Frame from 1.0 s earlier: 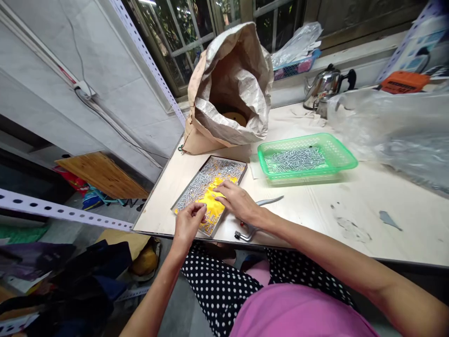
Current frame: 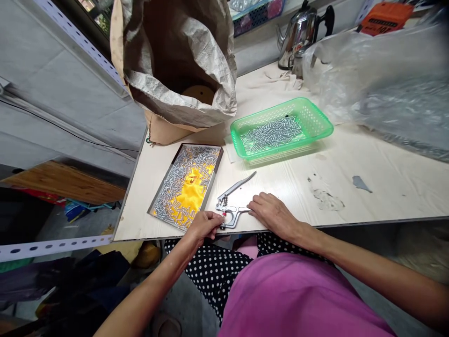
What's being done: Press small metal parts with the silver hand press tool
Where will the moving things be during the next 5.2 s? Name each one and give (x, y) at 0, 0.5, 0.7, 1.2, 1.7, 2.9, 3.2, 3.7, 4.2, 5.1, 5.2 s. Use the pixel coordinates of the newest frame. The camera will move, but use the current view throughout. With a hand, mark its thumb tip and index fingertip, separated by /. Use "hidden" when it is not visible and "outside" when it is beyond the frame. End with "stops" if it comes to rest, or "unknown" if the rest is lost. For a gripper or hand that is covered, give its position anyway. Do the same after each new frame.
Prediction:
silver hand press pliers: (234, 206) (235, 208) (234, 208) (234, 208) (246, 200) (229, 206) (233, 203) (235, 209) stops
small metal pin: (224, 219) (227, 222) (226, 222) (226, 219) hidden hidden hidden (213, 147) hidden hidden hidden
left hand: (230, 218)/(223, 223) (233, 222)/(224, 227) (234, 222)/(224, 228) (229, 217)/(225, 218) (248, 210)/(247, 188) (273, 235)/(269, 215) (273, 239)/(265, 217) (228, 207)/(231, 201) (201, 190)/(204, 194) (224, 216)/(223, 221) (224, 216)/(222, 221)
right hand: (250, 211)/(253, 213) (248, 216)/(238, 188) (250, 217)/(234, 188) (248, 209)/(231, 192) (262, 210)/(254, 193) (244, 183)/(245, 184) (219, 219)/(225, 219) (221, 151)/(213, 151) (248, 216)/(246, 215) (250, 214)/(249, 215) (251, 213)/(248, 215)

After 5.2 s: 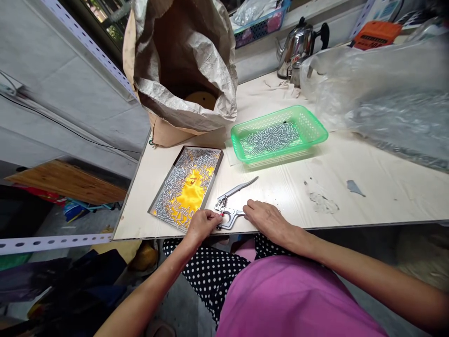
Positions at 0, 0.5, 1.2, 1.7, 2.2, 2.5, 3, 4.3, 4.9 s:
silver hand press pliers: (233, 209) (233, 207) (232, 211) (237, 209) (249, 203) (249, 200) (234, 199) (230, 204) (234, 208)
small metal pin: (222, 217) (221, 219) (221, 224) hidden hidden hidden hidden (219, 154) hidden
left hand: (223, 217)/(221, 222) (225, 219)/(218, 224) (230, 224)/(219, 228) (241, 220)/(237, 208) (253, 214)/(252, 195) (254, 203)/(250, 199) (257, 213)/(255, 196) (251, 222)/(249, 209) (198, 190)/(201, 196)
right hand: (248, 215)/(246, 216) (249, 215)/(247, 216) (247, 219)/(235, 192) (243, 216)/(232, 191) (259, 214)/(254, 197) (256, 199)/(257, 198) (257, 204)/(253, 186) (221, 153)/(218, 153) (249, 213)/(246, 211)

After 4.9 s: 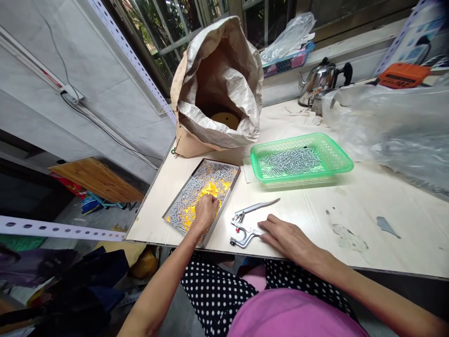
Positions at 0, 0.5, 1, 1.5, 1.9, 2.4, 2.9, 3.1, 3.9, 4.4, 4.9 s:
silver hand press pliers: (249, 227) (252, 225) (254, 223) (255, 224) (252, 226) (253, 226) (263, 220) (265, 220) (252, 217) (246, 228) (245, 219)
small metal pin: hidden (242, 231) (245, 236) (245, 240) (244, 241) (244, 239) hidden hidden hidden hidden hidden
left hand: (214, 202)/(216, 209) (244, 229)/(240, 235) (246, 235)/(242, 241) (253, 241)/(242, 246) (252, 242)/(243, 247) (244, 238)/(241, 243) (266, 233)/(267, 210) (271, 233)/(268, 211) (278, 237)/(274, 218) (291, 264)/(282, 240) (231, 248)/(235, 246)
right hand: (265, 234)/(261, 231) (268, 228)/(269, 232) (273, 227)/(272, 232) (268, 236)/(264, 217) (271, 237)/(256, 206) (270, 231)/(258, 212) (279, 237)/(267, 208) (278, 233)/(272, 212) (276, 227)/(271, 204) (269, 203)/(269, 204) (236, 243)/(238, 242)

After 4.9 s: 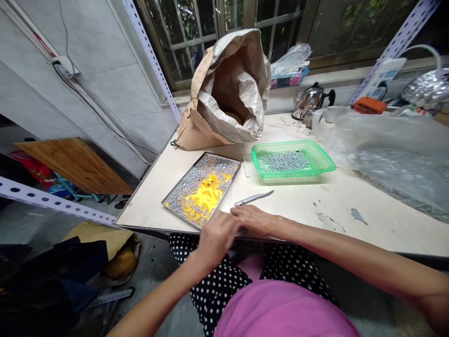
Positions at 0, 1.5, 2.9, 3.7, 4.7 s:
silver hand press pliers: (246, 206) (256, 209) (279, 213) (274, 212) (292, 212)
small metal pin: hidden (238, 211) (256, 226) (254, 225) hidden
left hand: (238, 224)/(240, 224) (240, 213)/(237, 213) (259, 227)/(254, 230) (254, 221)/(251, 224) (287, 219)/(280, 216)
right hand: (237, 227)/(238, 227) (262, 222)/(258, 222) (282, 224)/(282, 217) (283, 222)/(281, 207) (287, 217)/(289, 219)

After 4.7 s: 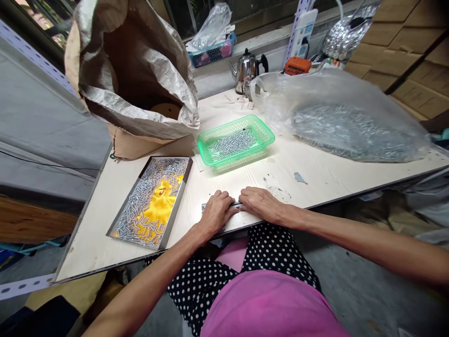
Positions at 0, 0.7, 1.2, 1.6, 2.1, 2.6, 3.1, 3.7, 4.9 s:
silver hand press pliers: (234, 205) (207, 222) (201, 230) (201, 230) (209, 222) (217, 216) (219, 215) (219, 215) (234, 210)
small metal pin: hidden hidden hidden hidden hidden (205, 218) (207, 226) (208, 227) hidden
left hand: (239, 207)/(235, 205) (257, 239)/(249, 218) (162, 210)/(167, 207) (167, 197)/(171, 201) (167, 196)/(169, 199) (207, 220)/(205, 221) (212, 224)/(207, 228) (214, 226)/(205, 231) (238, 218)/(235, 198)
right hand: (240, 205)/(243, 205) (216, 209)/(211, 207) (188, 208)/(187, 211) (216, 167)/(214, 163) (224, 223)/(218, 220) (232, 219)/(233, 219) (232, 220)/(234, 219) (236, 225)/(228, 191) (243, 217)/(240, 202)

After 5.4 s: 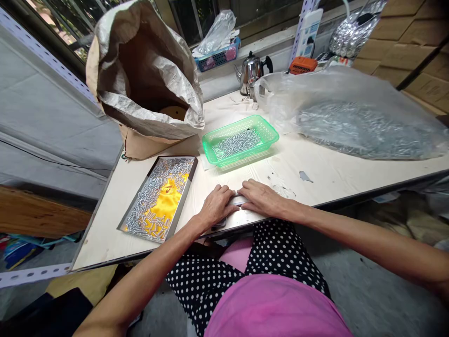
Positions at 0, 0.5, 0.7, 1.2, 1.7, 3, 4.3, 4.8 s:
silver hand press pliers: (236, 202) (220, 208) (214, 212) (212, 212) (212, 212) (216, 209) (218, 207) (225, 204)
small metal pin: hidden hidden hidden hidden hidden (200, 212) (208, 224) hidden
left hand: (240, 205)/(236, 198) (261, 235)/(255, 216) (261, 237)/(254, 215) (171, 211)/(175, 209) (176, 194)/(179, 198) (199, 214)/(199, 216) (215, 222)/(205, 231) (231, 214)/(228, 192)
right hand: (242, 204)/(241, 197) (239, 181)/(241, 182) (219, 203)/(218, 203) (200, 220)/(202, 222) (227, 158)/(224, 153) (238, 209)/(239, 215) (232, 211)/(228, 192) (234, 213)/(230, 194)

